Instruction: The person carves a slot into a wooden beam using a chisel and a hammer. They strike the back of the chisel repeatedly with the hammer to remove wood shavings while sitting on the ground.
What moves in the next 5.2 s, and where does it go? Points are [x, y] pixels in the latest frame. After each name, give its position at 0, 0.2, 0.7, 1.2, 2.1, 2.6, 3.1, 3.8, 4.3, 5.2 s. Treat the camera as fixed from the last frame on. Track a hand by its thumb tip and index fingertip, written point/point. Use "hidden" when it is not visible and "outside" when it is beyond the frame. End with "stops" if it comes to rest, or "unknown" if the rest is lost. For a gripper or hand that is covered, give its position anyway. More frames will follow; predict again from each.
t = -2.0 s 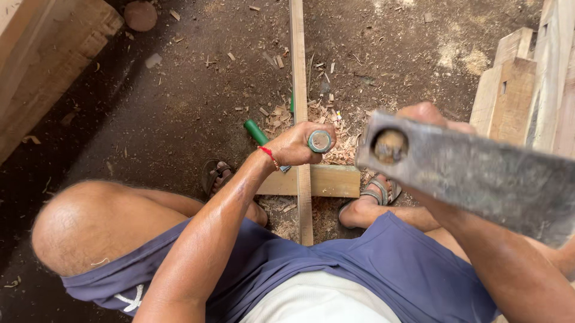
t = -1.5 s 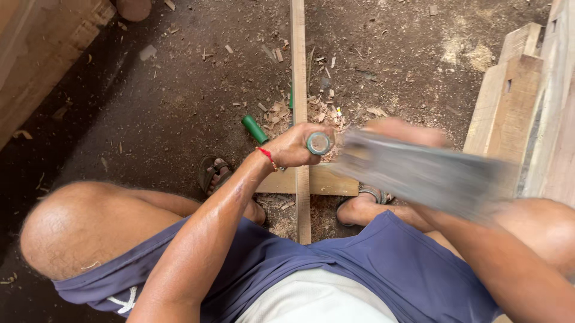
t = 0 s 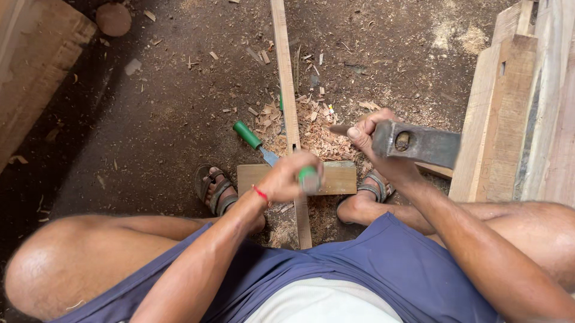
adze-shaped hammer with dark wooden handle: [400, 141] [390, 134] [396, 129] [394, 124] [393, 123] [393, 125] [392, 124] [393, 126] [393, 126] [390, 205]
narrow chisel with green handle: [305, 174] [301, 142] [276, 127] [314, 181] [313, 179] [313, 180] [317, 178] [315, 183] [309, 181] [314, 179]
left hand: [321, 184]/[318, 171] [327, 150]/[312, 145] [301, 128]/[287, 120] [335, 201]/[329, 184] [333, 198]/[327, 183] [332, 200]/[326, 184] [333, 195]/[331, 178] [334, 203]/[329, 187] [329, 201]/[321, 184] [333, 201]/[327, 183]
right hand: [351, 134]/[363, 133] [347, 132]/[353, 132] [351, 128]/[357, 128] [350, 124]/[358, 125] [352, 123]/[359, 123] [352, 124]/[359, 125] [352, 125]/[359, 125] [352, 125]/[358, 124] [351, 124]/[359, 123] [375, 199]/[378, 185]

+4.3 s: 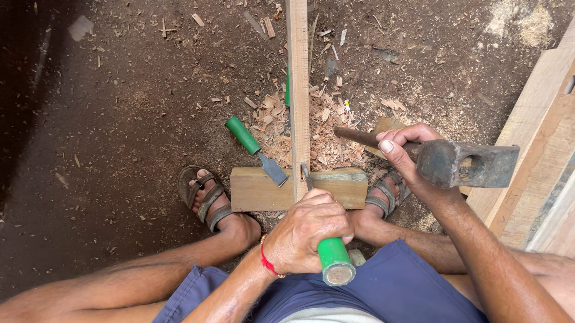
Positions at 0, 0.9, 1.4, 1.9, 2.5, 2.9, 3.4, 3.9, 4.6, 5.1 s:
adze-shaped hammer with dark wooden handle: [442, 162] [429, 296] [409, 280] [439, 268] [486, 271] [465, 265] [518, 290] [456, 266] [393, 189] [433, 175]
narrow chisel with green handle: [325, 230] [332, 225] [331, 222] [318, 197] [325, 178] [319, 174] [320, 171] [324, 167] [307, 165] [318, 174]
left hand: [348, 263]/[341, 241] [353, 262]/[349, 239] [350, 251]/[347, 233] [336, 220]/[348, 203] [325, 197]/[346, 185] [322, 193]/[333, 182] [325, 193]/[338, 180] [329, 186]/[340, 173] [320, 188]/[334, 173] [367, 181]/[341, 170]
right hand: [385, 145]/[395, 144] [407, 274]/[417, 262] [410, 270]/[398, 246] [370, 287]/[391, 253] [385, 232]/[409, 215] [385, 231]/[403, 217] [389, 223]/[404, 210] [381, 219]/[387, 210] [367, 189]/[367, 184] [376, 164]/[385, 162]

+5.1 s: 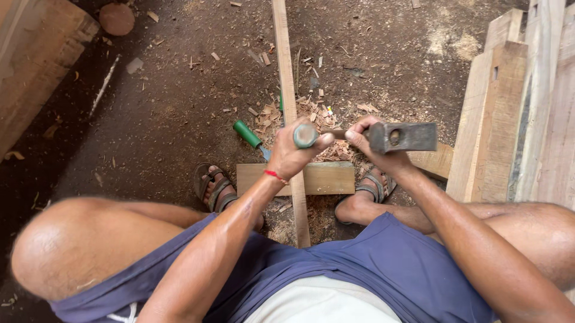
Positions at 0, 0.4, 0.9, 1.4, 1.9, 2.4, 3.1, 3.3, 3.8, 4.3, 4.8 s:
adze-shaped hammer with dark wooden handle: [391, 137] [394, 131] [391, 130] [381, 142] [378, 144] [319, 137] [331, 149] [364, 157] [374, 189] [345, 163] [438, 128]
narrow chisel with green handle: [302, 138] [255, 127] [254, 145] [259, 144] [259, 144] [256, 150] [272, 149] [276, 149] [288, 148] [284, 150] [279, 140]
left hand: [336, 136]/[319, 136] [270, 115]/[253, 112] [254, 149]/[238, 137] [260, 152]/[247, 138] [269, 149]/[256, 139] [289, 147]/[275, 122] [306, 144]/[300, 129] [311, 147]/[307, 130] [316, 155]/[309, 145] [312, 154]/[306, 144] [313, 145]/[304, 144]
right hand: [348, 137]/[355, 137] [353, 133]/[359, 132] [349, 133]/[356, 131] [337, 146]/[346, 145] [326, 148]/[338, 143] [303, 133]/[306, 128] [331, 154]/[328, 151] [343, 159]/[338, 152] [336, 211]/[349, 165] [322, 151]/[327, 152] [381, 122]/[389, 128]

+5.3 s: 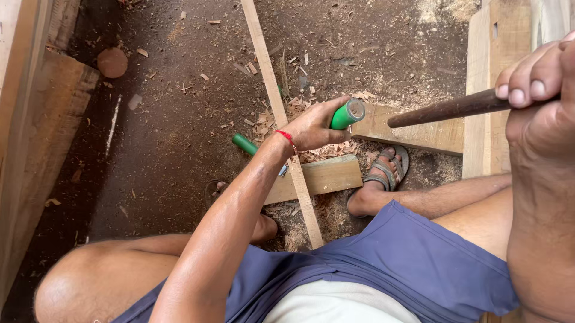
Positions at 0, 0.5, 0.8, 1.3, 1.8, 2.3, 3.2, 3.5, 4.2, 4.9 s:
adze-shaped hammer with dark wooden handle: [503, 99] [503, 100] [522, 74] [443, 104] [404, 138] [364, 134] [351, 133] [363, 142] [393, 123] [399, 129]
narrow chisel with green handle: [332, 123] [334, 128] [334, 130] [316, 128] [311, 132] [302, 143] [292, 143] [291, 140] [271, 101] [301, 99]
left hand: [351, 139]/[358, 108] [342, 142]/[357, 122] [339, 143]/[356, 119] [323, 146]/[332, 131] [315, 150]/[326, 132] [310, 160]/[317, 145] [308, 157]/[314, 137] [312, 154]/[316, 137] [295, 103]/[282, 94] [247, 141]/[232, 140]
right hand: outside/[549, 106] [560, 53]/[533, 92] [476, 59]/[488, 62] [374, 111]/[375, 104] [356, 136]/[351, 127] [343, 141]/[338, 133] [336, 137]/[331, 130] [343, 141]/[339, 135] [346, 123]/[353, 123] [357, 119]/[365, 121]

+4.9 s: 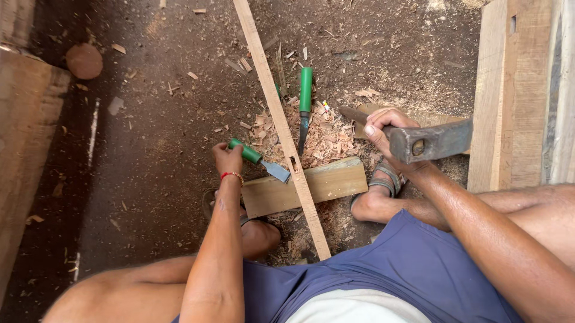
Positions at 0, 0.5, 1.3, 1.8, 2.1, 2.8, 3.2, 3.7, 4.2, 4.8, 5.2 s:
adze-shaped hammer with dark wooden handle: [413, 142] [420, 135] [419, 133] [427, 103] [519, 106] [505, 101] [492, 104] [434, 168] [360, 161] [439, 163] [417, 180]
narrow chisel with green handle: [305, 108] [301, 100] [313, 91] [285, 150] [289, 165] [286, 165] [285, 160] [300, 162] [295, 161] [302, 144] [300, 145]
left hand: [242, 144]/[226, 142] [312, 104]/[307, 87] [319, 106]/[315, 83] [308, 143]/[297, 134] [308, 162]/[313, 145] [305, 165]/[307, 151] [306, 163]/[307, 147] [313, 169]/[319, 151] [325, 167]/[331, 143] [310, 157]/[319, 138] [313, 161]/[318, 142]
right hand: [367, 130]/[375, 132] [375, 118]/[382, 121] [369, 120]/[377, 124] [368, 101]/[376, 110] [473, 92]/[465, 102] [467, 83]/[468, 103] [442, 89]/[449, 101] [353, 151]/[371, 134] [336, 164]/[324, 148] [340, 156]/[334, 145] [343, 166]/[338, 157]

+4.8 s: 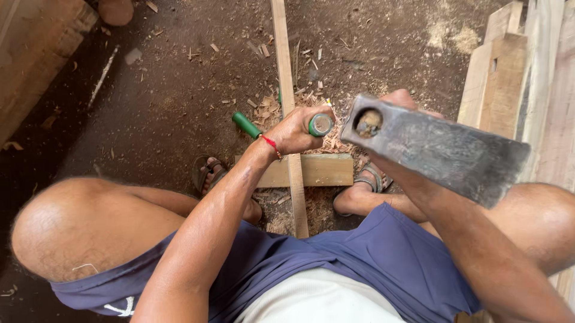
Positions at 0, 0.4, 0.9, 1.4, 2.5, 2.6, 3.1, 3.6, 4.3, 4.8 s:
adze-shaped hammer with dark wooden handle: [431, 148] [412, 160] [410, 137] [409, 137] [418, 137] [416, 136] [436, 139] [391, 162] [400, 154] [400, 152]
narrow chisel with green handle: [314, 127] [311, 128] [298, 134] [270, 109] [340, 99] stops
wide chisel with green handle: [257, 134] [257, 134] [257, 134] [257, 134] [259, 149] [258, 137] [298, 121] [299, 122] [304, 137] [304, 136]
left hand: [318, 141]/[330, 126] [321, 144]/[328, 129] [314, 143]/[313, 131] [301, 101]/[292, 103] [256, 136]/[249, 136] [259, 127]/[247, 123] [307, 142]/[313, 119] [314, 139]/[324, 118] [313, 156]/[324, 142] [313, 155]/[323, 140]
right hand: [350, 135]/[348, 123] [352, 142]/[350, 133] [359, 123]/[368, 125] [375, 122]/[380, 126] [383, 120]/[391, 121] [382, 120]/[389, 121] [384, 135]/[389, 145] [348, 160]/[355, 167] [358, 152]/[362, 160] [360, 149]/[363, 157]

